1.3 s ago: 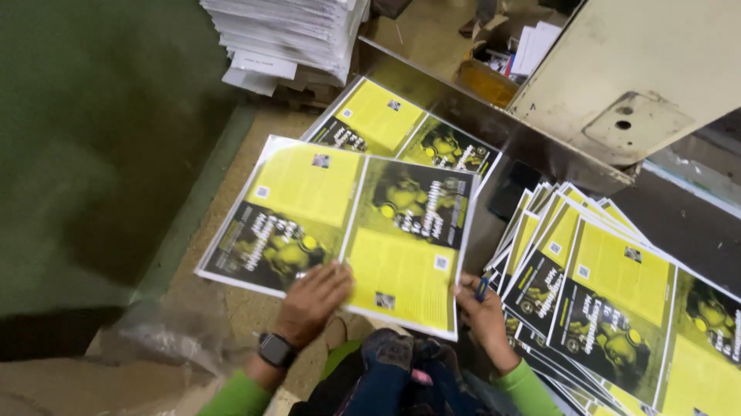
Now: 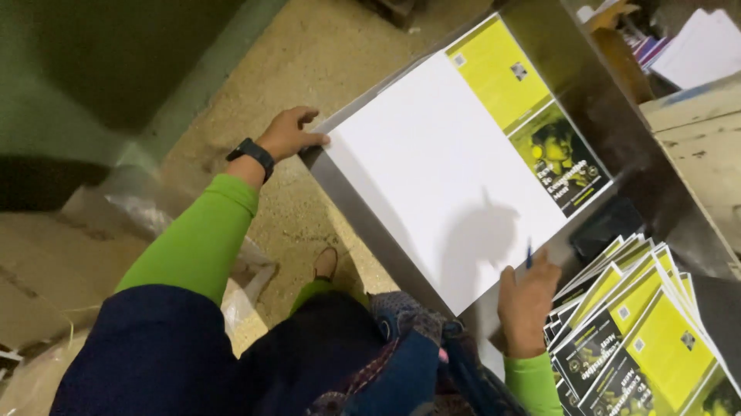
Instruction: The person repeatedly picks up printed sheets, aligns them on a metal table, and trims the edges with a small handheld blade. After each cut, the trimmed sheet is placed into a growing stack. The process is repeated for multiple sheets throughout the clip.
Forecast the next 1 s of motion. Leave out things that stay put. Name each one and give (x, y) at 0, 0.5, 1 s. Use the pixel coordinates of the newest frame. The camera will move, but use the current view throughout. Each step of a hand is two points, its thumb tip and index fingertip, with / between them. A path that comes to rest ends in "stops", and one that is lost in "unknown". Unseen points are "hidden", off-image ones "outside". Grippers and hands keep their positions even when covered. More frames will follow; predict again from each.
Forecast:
yellow and black printed sheet with white back: (446, 181) (442, 168) (430, 161)
blue pen-like blade: (529, 254) (355, 173) (336, 161)
left hand: (329, 142)/(315, 112) (339, 144)/(336, 124) (343, 145)/(340, 129)
right hand: (504, 271)/(543, 253) (356, 183)/(356, 168) (335, 167)/(330, 151)

